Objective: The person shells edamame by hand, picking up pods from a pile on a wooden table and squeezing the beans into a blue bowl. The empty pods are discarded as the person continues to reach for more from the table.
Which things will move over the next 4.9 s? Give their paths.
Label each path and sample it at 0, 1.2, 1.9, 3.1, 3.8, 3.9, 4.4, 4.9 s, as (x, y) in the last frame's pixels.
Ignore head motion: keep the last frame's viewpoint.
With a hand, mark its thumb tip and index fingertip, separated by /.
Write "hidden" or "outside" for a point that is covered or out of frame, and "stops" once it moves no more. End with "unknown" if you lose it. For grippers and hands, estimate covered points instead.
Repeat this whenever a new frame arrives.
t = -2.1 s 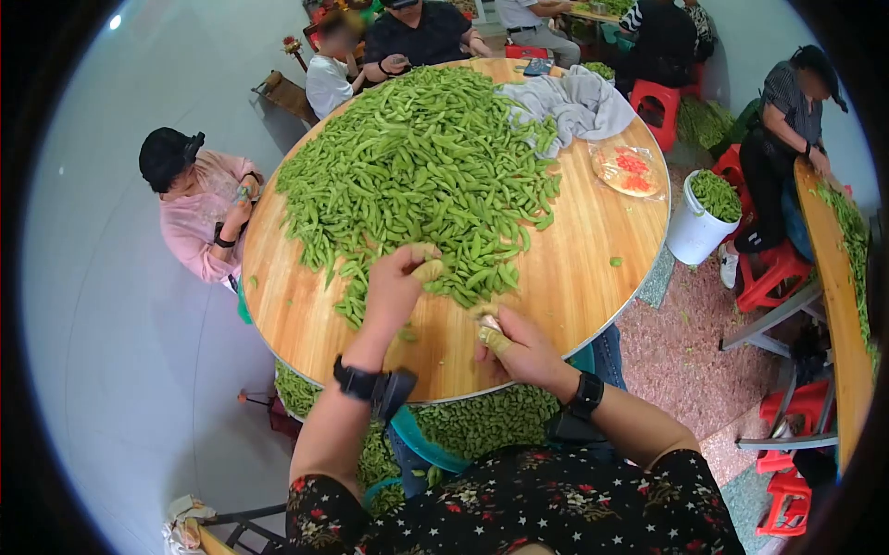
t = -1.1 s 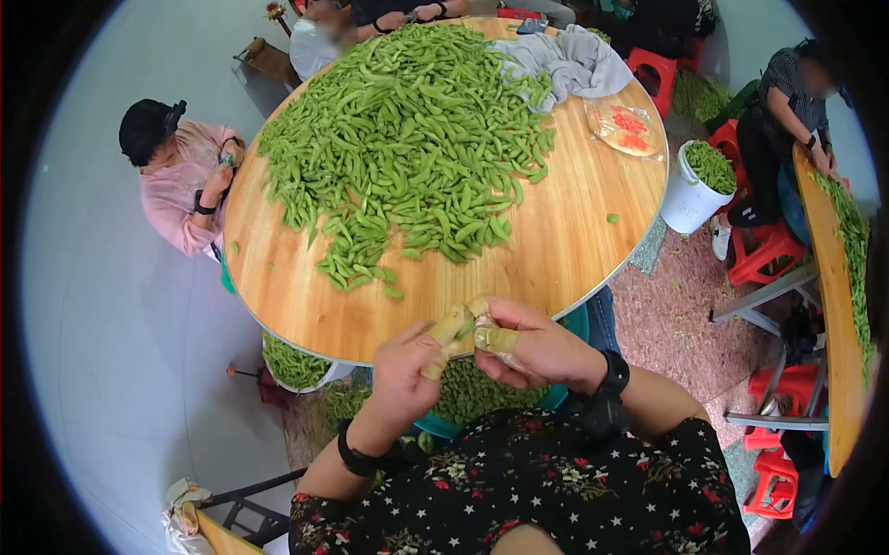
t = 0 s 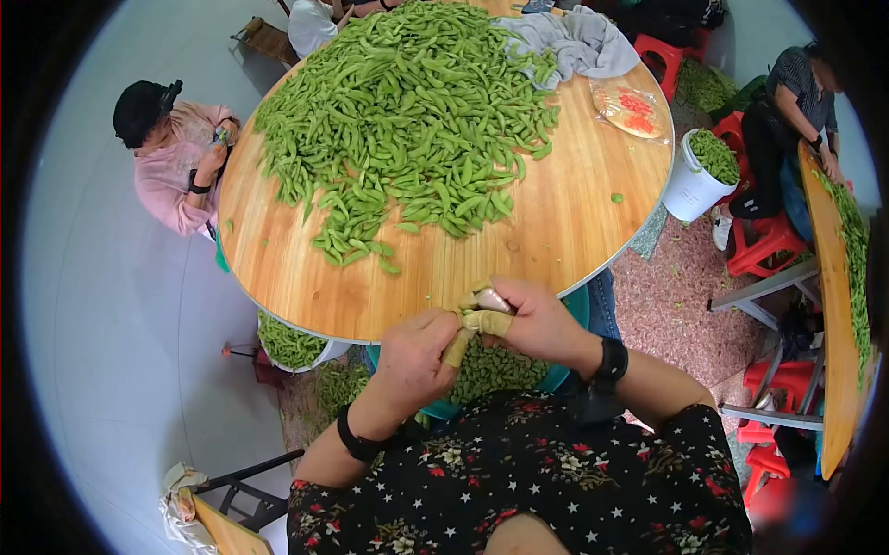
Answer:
small metal shelling tool: (489, 298) hidden (495, 306) (484, 258) (484, 284) (485, 288) (492, 312) hidden
green edamame pod: hidden hidden hidden hidden (460, 279) (462, 283) (481, 323) hidden
left hand: (458, 330)/(457, 326) (453, 342)/(447, 335) (459, 343)/(457, 342) (410, 170)/(406, 159) (449, 290)/(446, 278) (450, 297)/(448, 283) (454, 344)/(462, 331) (419, 371)/(422, 363)
right hand: (468, 320)/(478, 318) (489, 348)/(488, 329) (476, 324)/(479, 325) (482, 264)/(483, 274) (481, 292)/(489, 306) (479, 297)/(486, 303) (489, 319)/(484, 338) (481, 342)/(486, 337)

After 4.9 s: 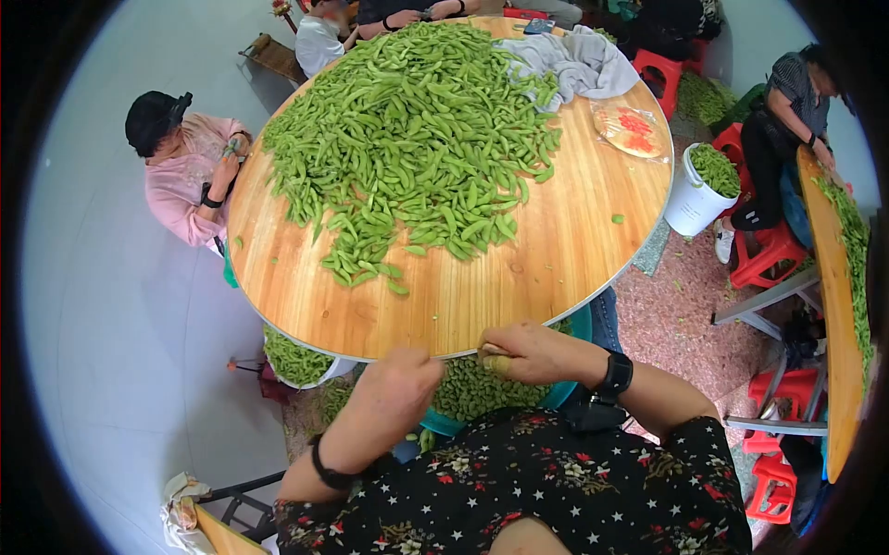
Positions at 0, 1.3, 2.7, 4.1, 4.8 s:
small metal shelling tool: hidden hidden (500, 318) (503, 343) (509, 350)
green edamame pod: hidden hidden (482, 308) (483, 360) (480, 373)
left hand: (426, 389)/(429, 380) (483, 207)/(495, 193) (465, 329)/(479, 304) (479, 368)/(484, 356) (482, 384)/(479, 376)
right hand: (485, 361)/(491, 356) (517, 242)/(506, 255) (494, 325)/(491, 331) (495, 364)/(502, 345) (490, 375)/(491, 369)

